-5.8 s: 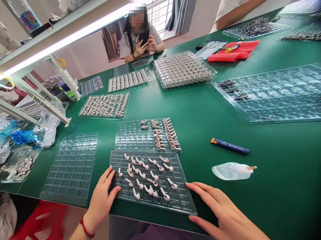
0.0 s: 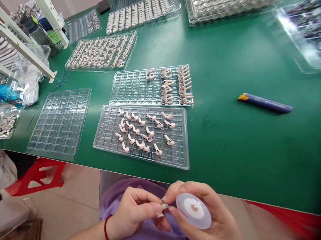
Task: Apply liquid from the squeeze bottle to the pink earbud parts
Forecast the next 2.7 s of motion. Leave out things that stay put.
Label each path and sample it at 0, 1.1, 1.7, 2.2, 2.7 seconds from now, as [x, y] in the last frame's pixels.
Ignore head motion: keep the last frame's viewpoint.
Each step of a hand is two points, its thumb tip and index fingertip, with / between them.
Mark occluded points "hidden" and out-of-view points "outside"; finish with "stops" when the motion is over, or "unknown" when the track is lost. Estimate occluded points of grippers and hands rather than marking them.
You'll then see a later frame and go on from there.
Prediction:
translucent squeeze bottle: [194, 211] [190, 199] [227, 196] hidden hidden
pink earbud part: [163, 208] [166, 216] [172, 207] [144, 79] [144, 82]
left hand: [161, 205]/[167, 213] [170, 217]/[171, 217] [165, 193]/[168, 193] [142, 82]/[147, 81] [142, 84]/[146, 85]
right hand: [174, 206]/[180, 195] [173, 202]/[176, 187] [190, 188]/[205, 176] unknown

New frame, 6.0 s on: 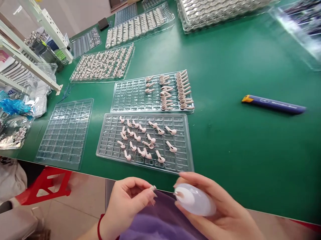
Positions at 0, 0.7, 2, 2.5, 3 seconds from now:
translucent squeeze bottle: hidden [206, 217] [204, 198] [284, 167] [292, 165]
pink earbud part: [153, 189] [175, 215] [182, 217] [144, 97] [145, 95]
left hand: [157, 192]/[153, 191] [180, 221]/[174, 219] [192, 223]/[185, 222] [144, 100]/[145, 99] [137, 97]/[144, 101]

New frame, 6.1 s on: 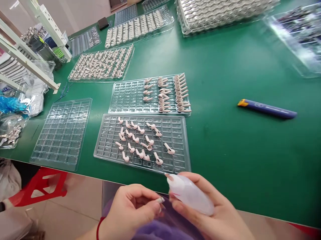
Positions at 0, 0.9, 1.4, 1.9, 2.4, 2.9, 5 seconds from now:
translucent squeeze bottle: [191, 194] [191, 197] [189, 196] [209, 198] [277, 173] [278, 170] hidden
pink earbud part: [160, 200] [176, 218] [173, 215] [188, 219] [144, 104] stops
pink earbud part: [151, 126] [151, 126] [151, 126] [151, 126] [151, 126] [151, 126] [139, 181]
left hand: [164, 204]/[163, 203] [182, 220]/[182, 225] [178, 216]/[176, 224] [190, 216]/[183, 210] [143, 107]/[146, 105] [141, 105]/[146, 106] [144, 186]/[141, 183]
right hand: [172, 197]/[176, 181] [180, 205]/[177, 208] [178, 202]/[176, 206] [209, 202]/[199, 177] [268, 177]/[265, 161] [270, 173]/[261, 159] unknown

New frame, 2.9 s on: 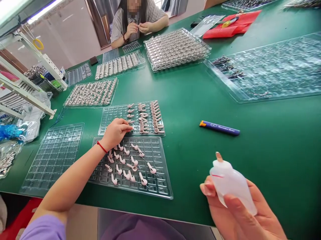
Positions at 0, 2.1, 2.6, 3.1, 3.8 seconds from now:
translucent squeeze bottle: [232, 187] hidden hidden [172, 218] [166, 220]
pink earbud part: [135, 147] [127, 206] [127, 206] [143, 226] outside
left hand: [129, 129]/[132, 130] [133, 211]/[132, 208] [133, 211]/[132, 208] [147, 231]/[148, 227] outside

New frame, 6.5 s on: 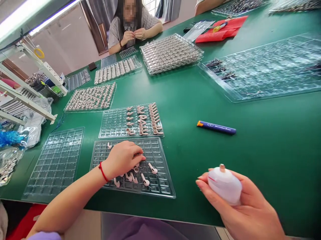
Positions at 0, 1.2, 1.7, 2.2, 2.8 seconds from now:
translucent squeeze bottle: [225, 185] hidden hidden [167, 215] [164, 223]
pink earbud part: [142, 157] [134, 207] [134, 207] [147, 223] outside
left hand: [144, 158]/[142, 157] [137, 211]/[140, 214] [136, 211]/[140, 214] [149, 228]/[154, 228] outside

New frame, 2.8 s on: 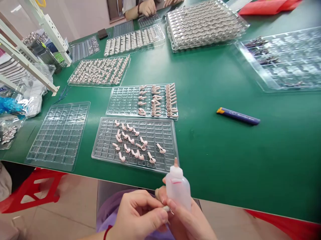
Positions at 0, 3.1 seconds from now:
translucent squeeze bottle: [178, 190] [248, 138]
pink earbud part: [167, 209] [137, 112]
left hand: [170, 212]/[170, 219] [136, 113]/[138, 111]
right hand: [168, 194]/[165, 200] [167, 129]/[161, 123]

